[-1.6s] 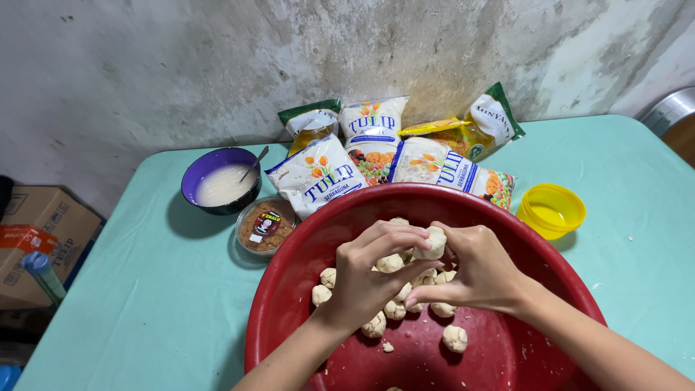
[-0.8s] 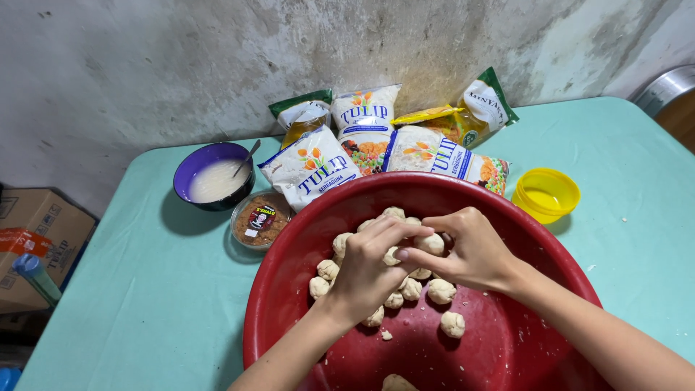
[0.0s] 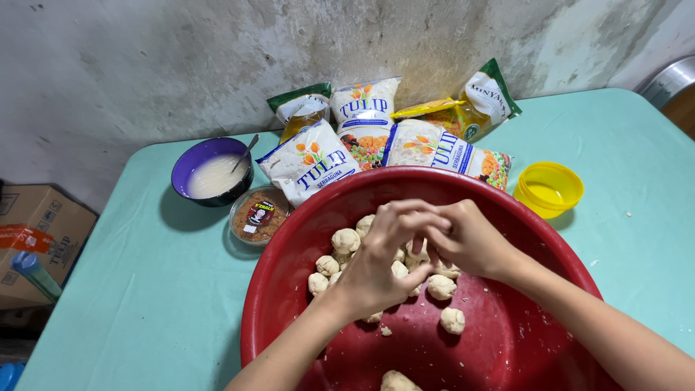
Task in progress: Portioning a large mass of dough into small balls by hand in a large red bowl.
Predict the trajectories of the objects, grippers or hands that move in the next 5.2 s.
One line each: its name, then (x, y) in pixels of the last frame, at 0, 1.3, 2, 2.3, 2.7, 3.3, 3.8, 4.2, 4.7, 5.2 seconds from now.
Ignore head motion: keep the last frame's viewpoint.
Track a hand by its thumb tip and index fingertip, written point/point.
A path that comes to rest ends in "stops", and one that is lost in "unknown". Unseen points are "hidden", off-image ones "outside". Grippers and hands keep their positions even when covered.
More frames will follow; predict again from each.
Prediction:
small dough ball: (419, 245) (379, 257) (385, 260) (382, 260) (385, 255) (382, 249) (383, 244) (378, 250) (378, 244) (397, 236)
left hand: (433, 263)/(442, 222) (347, 198)/(403, 216) (353, 202)/(404, 218) (353, 205)/(403, 224) (362, 198)/(409, 221) (374, 198)/(398, 217) (376, 197)/(404, 220) (361, 191)/(403, 211) (366, 192)/(398, 216) (388, 202)/(385, 210)
right hand: (425, 227)/(423, 245) (375, 272)/(368, 250) (375, 274)/(370, 249) (375, 276)/(370, 252) (374, 269)/(379, 251) (374, 276)/(376, 244) (378, 269)/(377, 240) (375, 265)/(371, 233) (375, 269)/(378, 227) (400, 252)/(394, 231)

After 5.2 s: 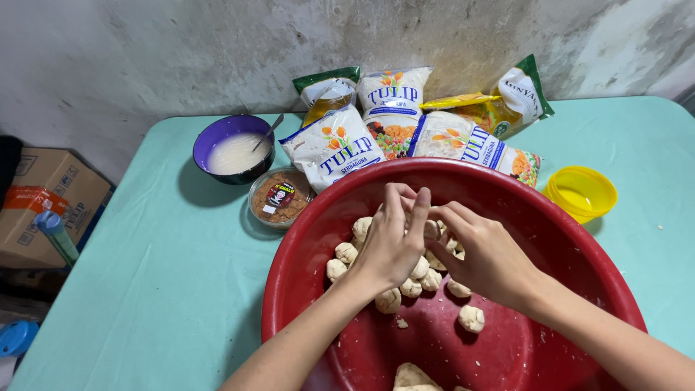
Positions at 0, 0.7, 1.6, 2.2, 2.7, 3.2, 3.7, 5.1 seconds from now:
small dough ball: (467, 390) (467, 390) outside (449, 209) (434, 216) (439, 217) (455, 213) (446, 211)
left hand: (428, 191)/(417, 201) (417, 190)/(408, 215) (447, 223)/(433, 236) (466, 227)/(446, 229) (438, 232)/(439, 235) (446, 238)/(450, 201) (450, 204)/(462, 190) (444, 207)/(430, 195)
right hand: (430, 244)/(426, 222) (410, 285)/(407, 281) outside/(462, 385) (454, 222)/(455, 210) (430, 248)/(426, 203) (445, 236)/(435, 203) (443, 222)/(444, 193) (435, 224)/(433, 177)

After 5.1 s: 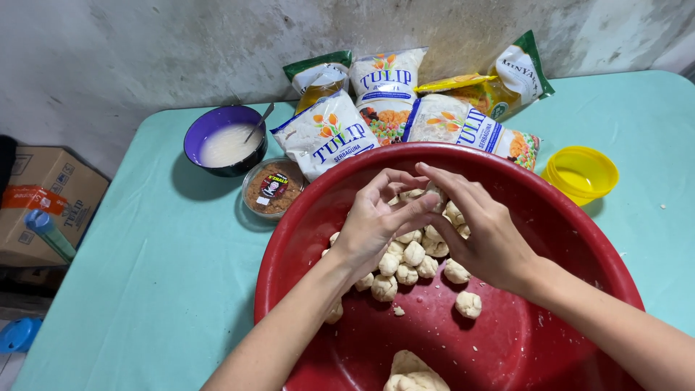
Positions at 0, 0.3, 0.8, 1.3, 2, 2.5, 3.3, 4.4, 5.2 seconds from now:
small dough ball: (435, 200) (439, 205) (434, 205) (443, 206) (443, 210) (453, 212) (455, 207) (458, 207) (447, 221)
left hand: (435, 196)/(422, 183) (438, 197)/(425, 184) (431, 195)/(431, 196) (437, 201)/(431, 189) (438, 209)/(429, 207) (439, 218)/(435, 189) (441, 215)/(427, 188) (462, 218)/(453, 187) (450, 205)/(442, 205)
right hand: (426, 213)/(423, 166) (432, 207)/(421, 186) (425, 217)/(420, 190) (428, 227)/(430, 163) (426, 234)/(444, 151) (433, 221)/(427, 169) (436, 223)/(444, 150) (465, 197)/(442, 186) (464, 204)/(420, 172)

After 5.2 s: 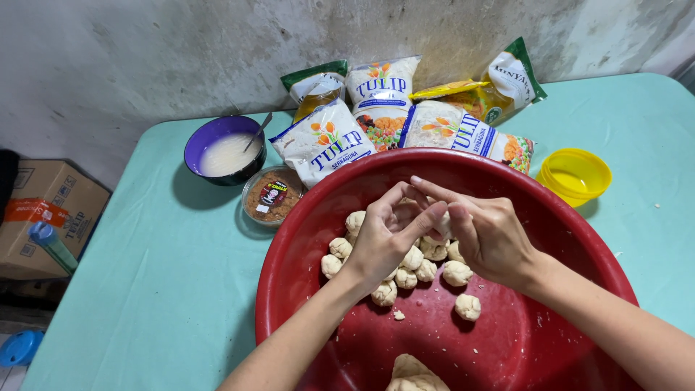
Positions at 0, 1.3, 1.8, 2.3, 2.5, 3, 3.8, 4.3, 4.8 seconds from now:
small dough ball: (441, 223) (437, 218) (432, 207) (434, 201) (432, 200) (418, 191) (431, 199) (438, 210) (461, 238)
left hand: (444, 207)/(436, 207) (457, 236)/(449, 202) (456, 225)/(444, 187) (434, 191)/(437, 179) (435, 192)/(427, 172) (420, 187)/(412, 187) (423, 188)/(425, 189) (441, 208)/(432, 197) (452, 227)/(436, 189)
right hand: (456, 205)/(413, 176) (416, 234)/(414, 165) (430, 220)/(415, 179) (426, 207)/(431, 177) (428, 208)/(434, 183) (436, 196)/(434, 171) (417, 211)/(418, 177) (419, 220)/(416, 186) (418, 219)/(416, 210)

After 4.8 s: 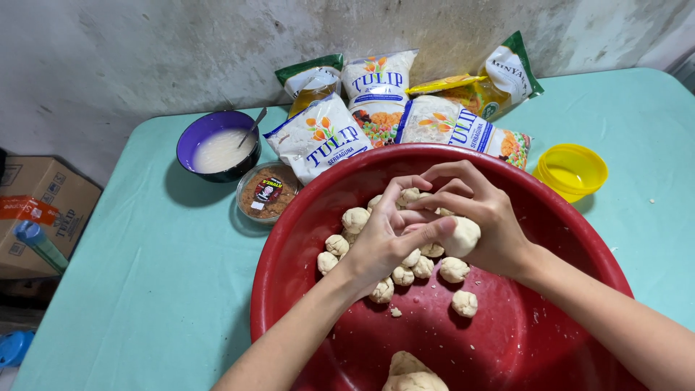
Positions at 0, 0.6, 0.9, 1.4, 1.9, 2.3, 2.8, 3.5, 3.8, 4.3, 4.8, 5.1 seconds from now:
small dough ball: (459, 236) (459, 229) (454, 225) (460, 240) (454, 234) (461, 243) (462, 248) (457, 229) (446, 211) (426, 191) (427, 217) hidden
left hand: (450, 225)/(434, 187) (454, 223)/(435, 189) (450, 218)/(429, 187) (454, 238)/(436, 198) (461, 244)/(437, 186) (463, 248)/(446, 189) (468, 258)/(447, 203) (461, 237)/(451, 188) (442, 211)/(428, 179) (427, 193)/(421, 177) (414, 183)/(404, 180) (437, 144)/(429, 146)
right hand: (416, 217)/(413, 207) (422, 216)/(414, 209) (416, 220)/(419, 178) (420, 226)/(447, 235) (409, 242)/(422, 229) (417, 238)/(435, 239) (429, 228)/(438, 219) (421, 221)/(443, 182) (434, 201)/(432, 186) (425, 202)/(427, 178) (421, 229)/(410, 202) (424, 237)/(417, 215)

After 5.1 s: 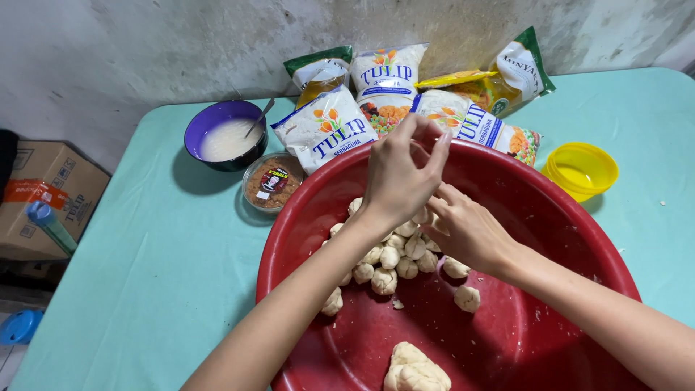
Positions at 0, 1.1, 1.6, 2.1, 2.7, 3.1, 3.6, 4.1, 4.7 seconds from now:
large dough mass: (416, 371) (395, 333) (417, 235) (391, 262) (410, 351) stops
small dough piece: hidden hidden (462, 202) (439, 239) (464, 201) (472, 198) (466, 191) (454, 172) (448, 166)
left hand: (445, 136)/(437, 138) (469, 177)/(451, 187) (458, 260)/(483, 148) (421, 292)/(424, 250) (427, 364)/(471, 378) (493, 333)/(488, 301) (451, 199)/(468, 204) (460, 149)/(464, 169) (474, 172)/(467, 148)
right hand: (428, 231)/(422, 208) (383, 368)/(401, 317) (427, 207)/(432, 206) (411, 239)/(425, 252) (431, 211)/(413, 197) (477, 158)/(483, 214) (485, 160)/(475, 147) (448, 170)/(454, 138) (456, 172)/(450, 141)

